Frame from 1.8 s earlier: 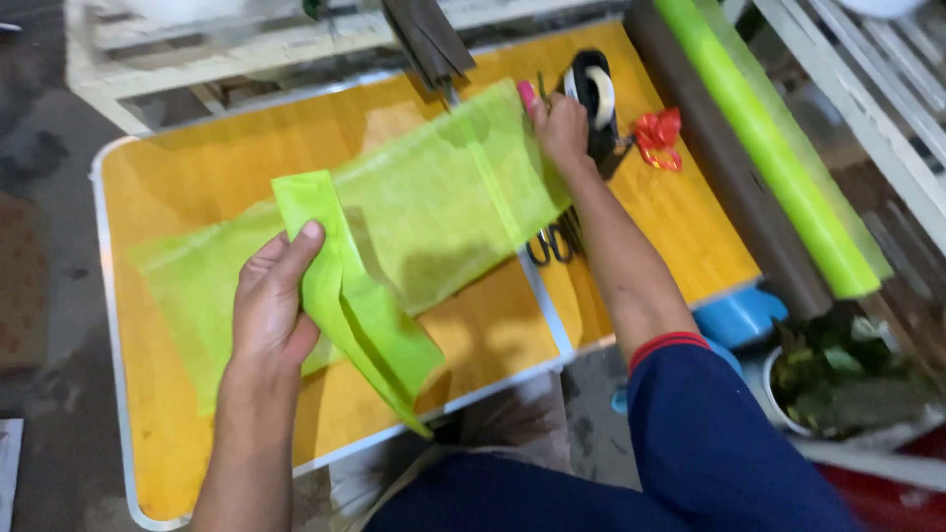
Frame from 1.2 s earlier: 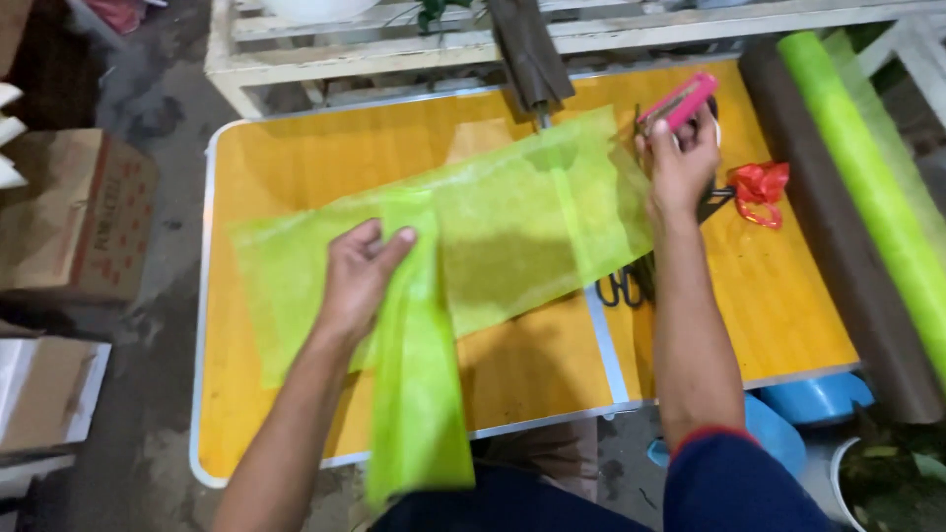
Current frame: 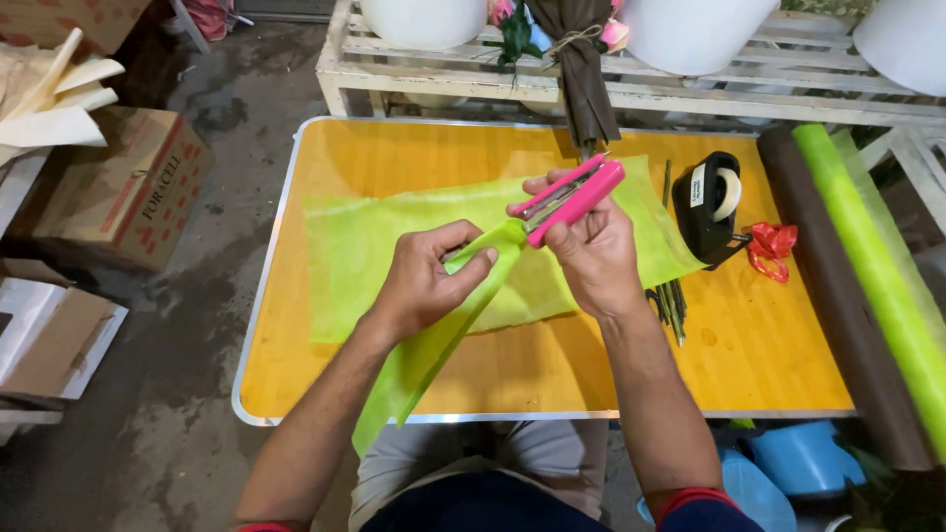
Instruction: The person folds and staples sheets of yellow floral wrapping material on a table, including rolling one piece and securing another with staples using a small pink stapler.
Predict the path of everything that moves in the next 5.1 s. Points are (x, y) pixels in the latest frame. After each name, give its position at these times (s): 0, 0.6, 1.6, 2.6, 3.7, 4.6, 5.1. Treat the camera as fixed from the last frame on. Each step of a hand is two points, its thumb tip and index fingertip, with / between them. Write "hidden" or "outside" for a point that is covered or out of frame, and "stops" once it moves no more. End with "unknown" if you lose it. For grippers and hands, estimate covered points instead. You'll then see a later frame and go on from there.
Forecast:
folded yellow-green wrapping piece: (438, 334) (432, 335) (425, 348) (392, 343) (457, 249) (428, 151) (433, 143)
small pink stapler: (571, 198) (558, 210) (536, 237) (674, 320) (667, 334) stops
left hand: (486, 253)/(489, 261) (474, 257)/(475, 265) (477, 269)/(476, 278) (430, 285)/(433, 273) (356, 261)/(362, 255) (379, 322)/(371, 309) (457, 170)/(459, 144)
right hand: (545, 227)/(551, 175) (526, 242)/(542, 186) (504, 270)/(513, 224) (655, 334)/(682, 319) (549, 224)/(549, 215) (467, 160)/(461, 150) (472, 164)/(460, 152)

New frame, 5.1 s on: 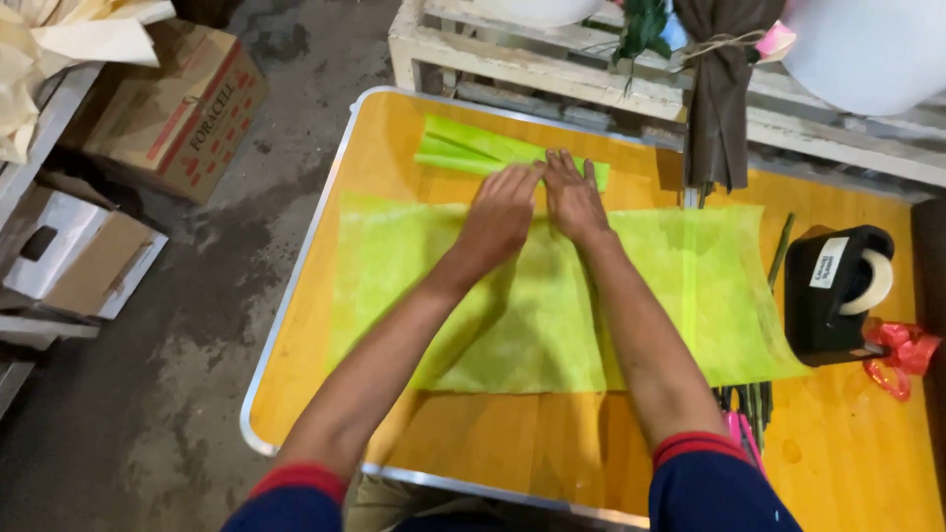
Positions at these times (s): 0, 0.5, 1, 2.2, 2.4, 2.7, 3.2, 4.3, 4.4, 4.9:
folded yellow-green wrapping piece: (510, 154) (503, 159) (499, 160) (505, 165) (503, 159) (503, 137) (513, 361) (515, 337) stops
left hand: (533, 198)/(543, 167) (540, 177)/(541, 147) (572, 167)/(556, 142) (475, 148)/(454, 119) (441, 121)/(408, 100) (451, 194)/(442, 186) (494, 342)/(488, 321) (493, 425)/(496, 383) (494, 425)/(498, 383) (486, 428)/(497, 388)
right hand: (549, 183)/(538, 163) (547, 177)/(543, 160) (544, 190)/(545, 161) (561, 174)/(551, 158) (559, 184)/(560, 170) (563, 213)/(576, 197) (523, 418)/(530, 394) (515, 373)/(502, 343) (522, 348)/(512, 318) (550, 262)/(539, 235)

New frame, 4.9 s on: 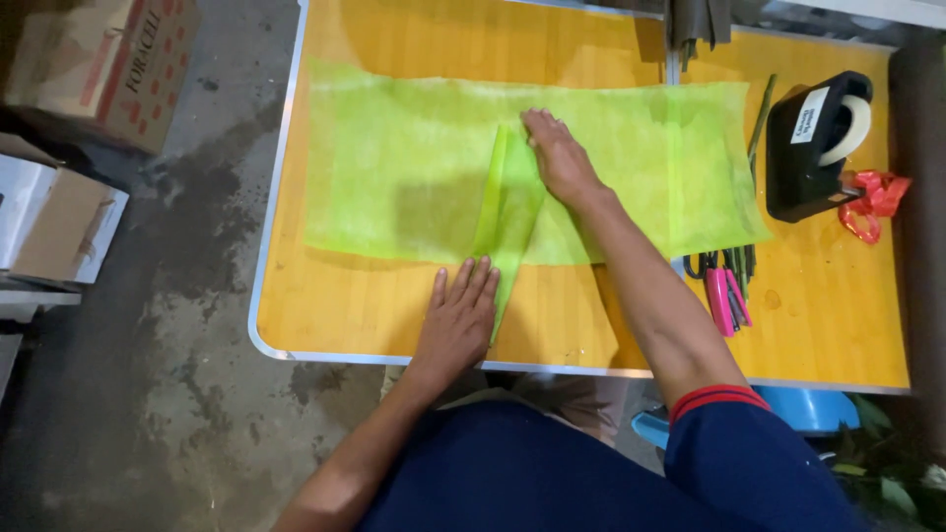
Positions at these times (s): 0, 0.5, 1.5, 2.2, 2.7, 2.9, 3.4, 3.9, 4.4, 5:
folded yellow-green wrapping piece: (506, 222) (513, 208) (514, 241) (517, 230) (512, 231) (517, 224) (517, 221) (511, 231) stops
left hand: (491, 308)/(497, 271) (490, 313)/(494, 281) (513, 284)/(500, 236) (509, 276)/(503, 239) (506, 278)/(505, 243) (505, 280)/(506, 245) (521, 282)/(512, 248) (515, 290)/(516, 260) (658, 230)/(669, 209) (850, 163)/(829, 184)
right hand: (537, 143)/(523, 116) (469, 268)/(452, 233) (524, 232)/(524, 212) (499, 233)/(492, 196) (513, 169)/(511, 139) (550, 192)/(552, 159) (521, 262)/(519, 242) (635, 190)/(636, 178) (869, 163)/(854, 174) (880, 195)/(869, 200)

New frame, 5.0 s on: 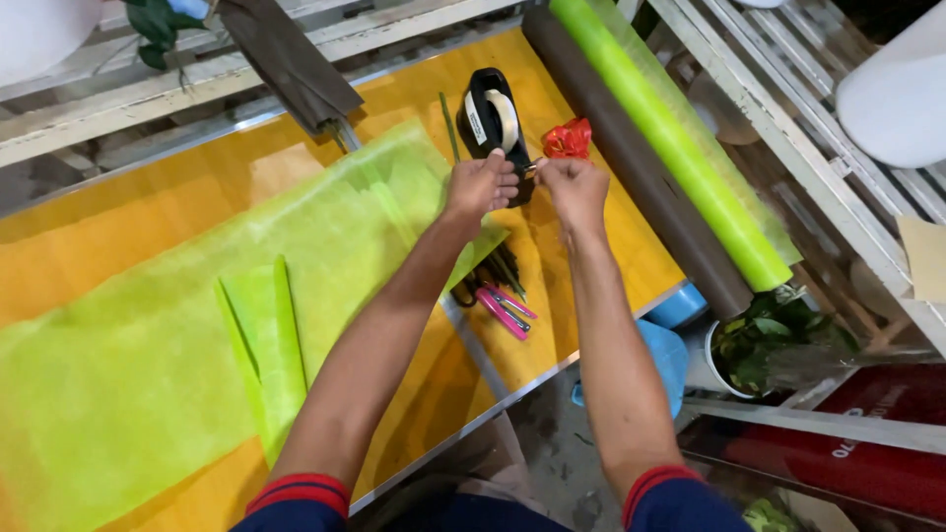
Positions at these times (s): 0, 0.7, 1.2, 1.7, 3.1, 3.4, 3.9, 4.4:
strip of clear tape: (531, 167) (538, 212) (499, 224) (249, 397) (222, 320) (206, 321) (193, 314) (235, 310)
left hand: (501, 149)/(510, 167) (536, 172)/(534, 184) (488, 187)/(490, 188) (176, 403)/(175, 401) (163, 343)/(161, 346) (151, 320)/(156, 316) (171, 327)/(177, 324) (209, 315)/(217, 330)
right hand: (538, 161)/(537, 168) (540, 229)/(558, 207) (514, 248)/(514, 246) (286, 386)/(278, 352) (261, 306)/(262, 292) (223, 314)/(219, 297) (218, 286)/(215, 273) (257, 289)/(258, 278)

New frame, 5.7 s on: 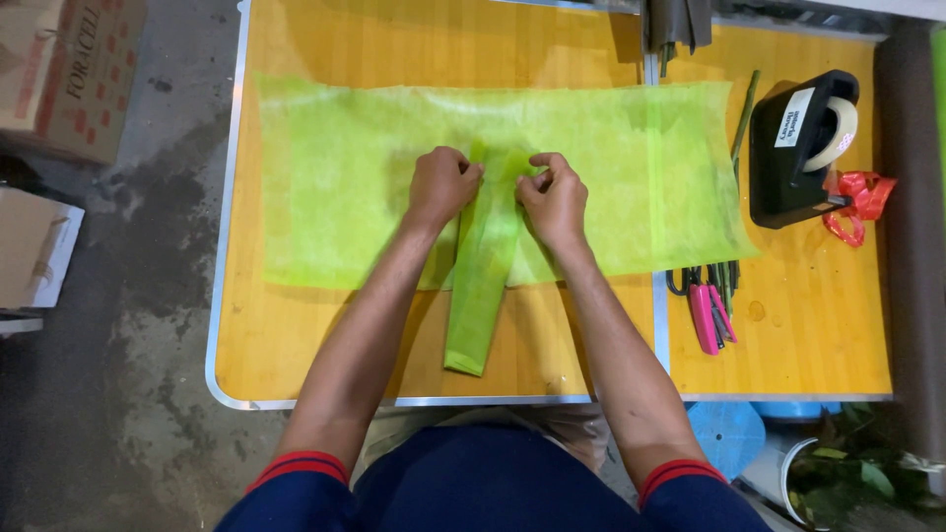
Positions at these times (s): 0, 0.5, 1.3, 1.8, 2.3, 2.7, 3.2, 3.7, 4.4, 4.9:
folded yellow-green wrapping piece: (483, 259) (483, 260) (487, 259) (502, 270) (495, 246) (511, 239) (496, 241) (490, 195) (509, 212) (514, 199)
flat yellow-green wrapping sheet: (500, 185) (500, 185) (500, 185) (500, 185) (500, 185) (500, 185) (528, 179) (505, 213) (494, 232) (494, 232)
left hand: (477, 169)/(472, 184) (484, 174)/(471, 196) (470, 163)/(452, 164) (501, 232)/(469, 226) (514, 201)/(500, 191) (545, 191)/(526, 175) (535, 183)/(523, 145) (522, 153)/(493, 118) (554, 189)/(525, 145) (495, 109)/(481, 93)
right hand: (521, 183)/(530, 166) (523, 182)/(527, 153) (536, 185)/(564, 144) (527, 240)/(531, 223) (531, 226)/(542, 201) (529, 231)/(533, 196) (528, 232)/(535, 192) (505, 273)/(490, 245) (560, 131)/(567, 116) (567, 127)/(564, 120)

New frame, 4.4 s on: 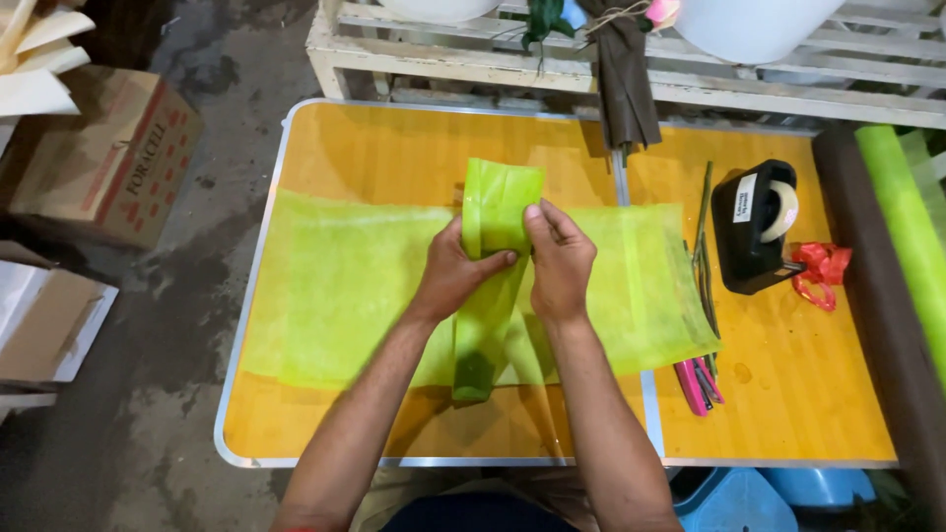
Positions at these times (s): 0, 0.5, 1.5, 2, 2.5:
folded yellow-green wrapping piece: (491, 278) (495, 266) (430, 155) (439, 156) (439, 156)
flat yellow-green wrapping sheet: (480, 293) (480, 293) (480, 293) (480, 293) (481, 313)
left hand: (529, 259)/(504, 224) (476, 196)/(466, 184) (412, 171)/(408, 176) (410, 262)/(399, 242) (295, 352)/(260, 330)
right hand: (534, 212)/(540, 200) (540, 209)/(538, 204) (623, 250)/(619, 244) (589, 433)/(588, 416) (702, 350)/(724, 336)

